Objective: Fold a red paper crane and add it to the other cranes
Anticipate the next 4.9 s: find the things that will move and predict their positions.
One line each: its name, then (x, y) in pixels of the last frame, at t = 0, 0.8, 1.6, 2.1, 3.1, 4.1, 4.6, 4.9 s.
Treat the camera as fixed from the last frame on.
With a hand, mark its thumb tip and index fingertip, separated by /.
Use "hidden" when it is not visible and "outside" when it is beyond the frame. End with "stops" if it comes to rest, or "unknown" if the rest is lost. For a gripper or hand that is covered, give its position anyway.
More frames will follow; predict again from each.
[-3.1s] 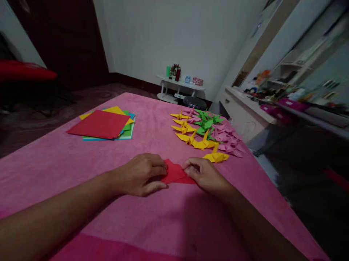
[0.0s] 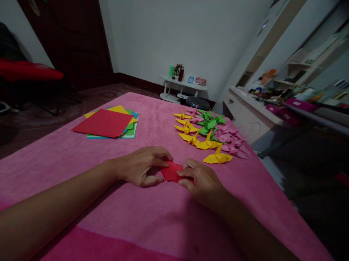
red folded origami paper: (173, 172) (174, 170) (169, 169) (169, 170) (170, 170) (176, 158) (176, 159) (176, 162)
left hand: (163, 181)/(171, 172) (166, 175)/(170, 175) (163, 166)/(167, 161) (161, 169)/(166, 159) (168, 166)/(169, 157) (168, 160)/(164, 159) (176, 167)/(174, 165) (174, 172)/(176, 170)
right hand: (181, 182)/(180, 180) (178, 176)/(178, 179) (172, 174)/(170, 177) (172, 171)/(172, 168) (172, 168)/(171, 172) (195, 151)/(196, 146) (185, 152)/(181, 154) (185, 158)/(179, 157)

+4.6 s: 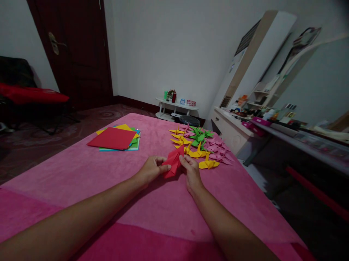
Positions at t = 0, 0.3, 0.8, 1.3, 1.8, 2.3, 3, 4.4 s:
red folded origami paper: (173, 162) (174, 164) (168, 166) (163, 171) (166, 169) (167, 169) (158, 183) (160, 185)
left hand: (174, 168)/(173, 168) (173, 171)/(174, 171) (164, 171)/(162, 172) (161, 172)/(159, 174) (161, 170)/(158, 173) (161, 168)/(158, 170) (157, 174)/(159, 172) (151, 190)/(163, 183)
right hand: (180, 157)/(177, 159) (180, 160)/(176, 161) (178, 168)/(180, 156) (171, 174)/(172, 171) (170, 174)/(172, 174) (170, 173)/(174, 165) (172, 174)/(175, 175) (166, 195)/(157, 188)

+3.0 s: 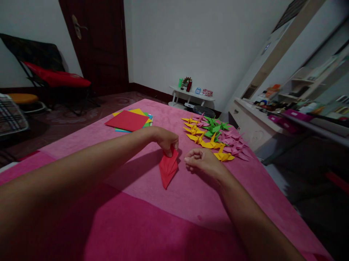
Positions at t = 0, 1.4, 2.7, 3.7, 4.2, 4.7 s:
left hand: (168, 157)/(170, 156) (161, 171)/(173, 167) (166, 187)/(171, 179) (164, 181)/(172, 173) (164, 183)/(175, 171) (164, 179)/(174, 172)
right hand: (183, 160)/(186, 161) (175, 179)/(166, 171) (182, 164)/(173, 159) (179, 159)/(177, 161) stops

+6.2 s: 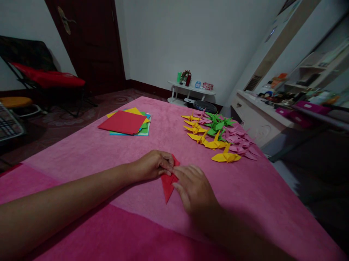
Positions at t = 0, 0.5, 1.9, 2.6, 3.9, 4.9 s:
red folded origami paper: (170, 179) (169, 179) (170, 173) (181, 152) (184, 171) (183, 158)
left hand: (172, 174)/(174, 177) (172, 174)/(173, 177) (169, 172)/(164, 160) (184, 149)/(175, 144) (191, 172)/(186, 172) (185, 151)/(184, 159)
right hand: (176, 179)/(173, 170) (165, 194)/(170, 175) (184, 165)/(185, 156) (187, 154)/(187, 156) (188, 156)/(190, 157) (193, 152)/(197, 141)

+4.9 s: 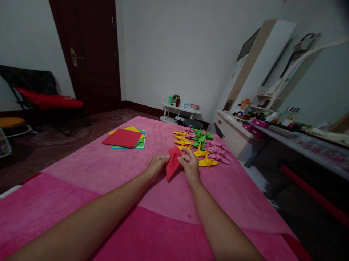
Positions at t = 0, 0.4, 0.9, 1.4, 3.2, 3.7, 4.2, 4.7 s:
red folded origami paper: (172, 162) (172, 164) (173, 161) (175, 160) (173, 170) stops
left hand: (173, 156)/(173, 164) (173, 157)/(173, 164) (179, 165)/(177, 162) (175, 163)/(174, 163) (170, 169)/(171, 169) stops
right hand: (179, 157)/(182, 150) (180, 155)/(179, 160) (178, 160)/(178, 157) (178, 159)/(183, 146) (176, 173)/(176, 171) (175, 167)/(177, 170) (176, 173)/(178, 170) (178, 174)/(177, 170)

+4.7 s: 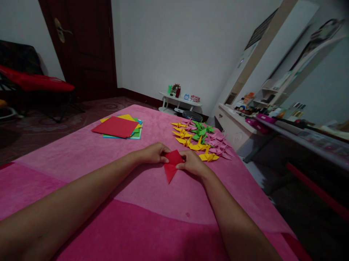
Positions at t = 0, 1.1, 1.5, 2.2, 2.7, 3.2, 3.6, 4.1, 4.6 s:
red folded origami paper: (172, 165) (172, 165) (172, 167) (173, 167) (174, 166) (173, 164) (173, 165) (173, 154) (173, 150)
left hand: (169, 164)/(168, 164) (167, 166)/(167, 167) (166, 165)/(167, 169) (166, 168)/(168, 173) (165, 170)/(166, 173) unknown
right hand: (177, 168)/(176, 164) (177, 169)/(176, 166) (179, 168)/(178, 167) (182, 167)/(176, 164) (178, 156)/(180, 158) (177, 153)/(180, 163) (178, 163)/(180, 164) (182, 153)/(183, 156) (182, 145)/(181, 148)

